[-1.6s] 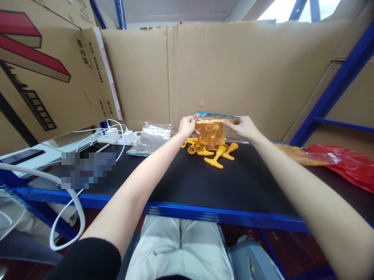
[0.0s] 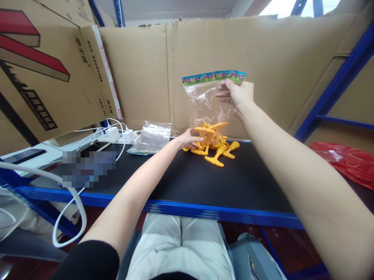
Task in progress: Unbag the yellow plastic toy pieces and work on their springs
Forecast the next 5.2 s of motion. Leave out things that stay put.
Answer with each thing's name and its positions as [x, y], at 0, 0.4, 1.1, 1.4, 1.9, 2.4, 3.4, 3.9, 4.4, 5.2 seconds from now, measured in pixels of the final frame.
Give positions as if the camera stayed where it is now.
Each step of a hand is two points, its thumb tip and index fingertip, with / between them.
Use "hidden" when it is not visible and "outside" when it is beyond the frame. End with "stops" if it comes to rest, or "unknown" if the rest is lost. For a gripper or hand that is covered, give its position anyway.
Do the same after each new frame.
clear plastic bag with colorful header: [210, 103] [226, 105] [249, 120] [258, 115] [263, 85] [187, 128] [191, 134] [195, 129] [196, 128] [200, 128]
bunch of yellow plastic toy pieces: [209, 134] [215, 136] [226, 143] [225, 144] [222, 145] hidden hidden hidden hidden hidden
left hand: [205, 138]/[197, 129] [211, 139]/[205, 137] [221, 142]/[216, 132] [216, 141]/[209, 133] [209, 139]/[202, 138] [175, 120]/[180, 126] [174, 124]/[174, 130] [176, 127]/[174, 135] [173, 126]/[173, 137] [175, 124]/[171, 134]
right hand: [224, 75]/[218, 86] [244, 86]/[237, 89] [268, 116]/[267, 114] [281, 117]/[277, 114] [299, 79]/[280, 82] [203, 124]/[200, 131] [207, 129]/[207, 134] [212, 127]/[211, 132] [213, 126]/[212, 130] [220, 123]/[218, 128]

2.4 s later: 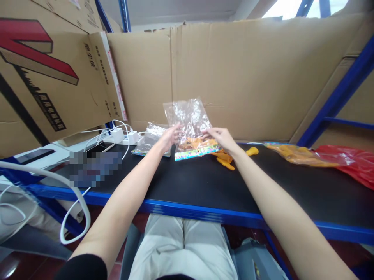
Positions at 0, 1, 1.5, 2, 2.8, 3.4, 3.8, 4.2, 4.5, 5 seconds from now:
clear plastic bag with colorful header: [191, 130] [194, 135] [198, 130] [199, 129] [203, 129] [202, 141] [199, 146] [192, 138] [202, 125] [192, 112]
left hand: [179, 121]/[183, 127] [177, 125]/[178, 132] [179, 128]/[177, 136] [176, 127]/[176, 138] [178, 125]/[175, 136] [183, 125]/[182, 135] [179, 125]/[179, 130] [169, 122]/[170, 126] [190, 133]/[182, 119] [180, 137]/[193, 128]
right hand: [207, 125]/[203, 132] [210, 131]/[210, 136] [215, 129]/[214, 134] [216, 128]/[216, 131] [224, 125]/[222, 130] [223, 126]/[221, 130] [219, 128]/[216, 134] [209, 131]/[210, 138] [218, 127]/[217, 131] [224, 122]/[220, 124]

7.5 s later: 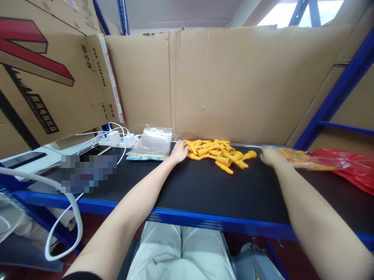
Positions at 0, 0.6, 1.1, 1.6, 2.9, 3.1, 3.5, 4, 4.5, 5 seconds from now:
clear plastic bag with colorful header: [298, 159] [297, 158] [292, 159] [273, 147] [215, 140] [213, 141] [214, 138] [210, 129] [203, 130] [201, 128]
bunch of yellow plastic toy pieces: [300, 160] [299, 159] [294, 160] [272, 147] [212, 143] [209, 143] [210, 142] [207, 136] [204, 135] [201, 134]
left hand: [188, 146]/[186, 141] [182, 145]/[184, 142] [188, 151]/[188, 148] [190, 151]/[190, 149] [202, 138]/[201, 134] [198, 137]/[198, 136] [202, 136]/[203, 132] [194, 120]/[196, 118] [191, 124]/[190, 118] [189, 124]/[192, 124]
right hand: [263, 154]/[262, 151] [274, 152]/[278, 151] [281, 159]/[287, 155] [272, 147]/[277, 143] unknown

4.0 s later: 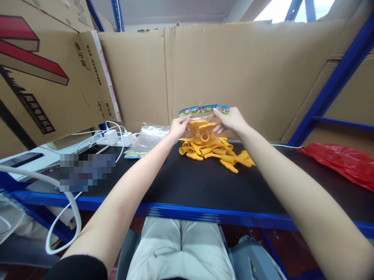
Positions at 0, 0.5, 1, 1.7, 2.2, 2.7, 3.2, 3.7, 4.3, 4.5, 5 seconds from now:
clear plastic bag with colorful header: [203, 125] [198, 126] [195, 124] [197, 119] [206, 101] [221, 102] [232, 111] [244, 91] [195, 130] [194, 128] [201, 125]
bunch of yellow plastic toy pieces: [203, 132] [199, 131] [197, 131] [198, 135] [196, 138] [194, 139] [197, 141] stops
left hand: [190, 118]/[193, 115] [188, 121]/[187, 116] [186, 121]/[189, 122] [188, 123]/[186, 121] [192, 128]/[186, 127] [188, 135]/[189, 138] [180, 133]/[179, 132] [183, 131]/[185, 133] [176, 128]/[180, 134] [179, 134]/[177, 136] [179, 131]/[181, 133]
right hand: [211, 108]/[210, 115] [205, 108]/[202, 107] [198, 112]/[195, 115] [204, 92]/[202, 97] [220, 73]/[212, 83] [253, 94]/[243, 94] [257, 124]/[254, 119] [272, 107]/[254, 101] [205, 139]/[200, 143] [206, 135]/[203, 141] unknown

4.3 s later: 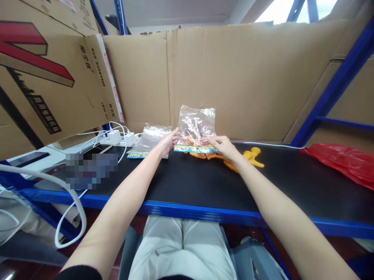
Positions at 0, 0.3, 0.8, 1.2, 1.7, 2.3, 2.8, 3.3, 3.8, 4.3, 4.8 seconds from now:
clear plastic bag with colorful header: [196, 130] [195, 129] [203, 126] [208, 127] [203, 129] [194, 124] [196, 140] [206, 135] [217, 125] [168, 118] hidden
left hand: [178, 129]/[182, 134] [180, 135]/[179, 136] [181, 131]/[183, 133] [182, 131]/[182, 136] [180, 129]/[180, 135] [174, 127]/[174, 133] [176, 128]/[176, 133] [194, 138]/[189, 124] [196, 150]/[214, 139] [162, 140]/[170, 129] unknown

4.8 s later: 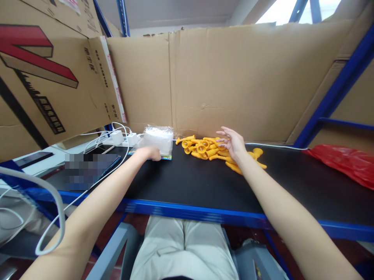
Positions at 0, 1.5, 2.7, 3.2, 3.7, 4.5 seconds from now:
right hand: [224, 131]/[222, 128] [196, 152]/[198, 144] [206, 144]/[205, 138] [213, 143]/[208, 141] [208, 144]/[206, 142] [208, 145]/[207, 141]

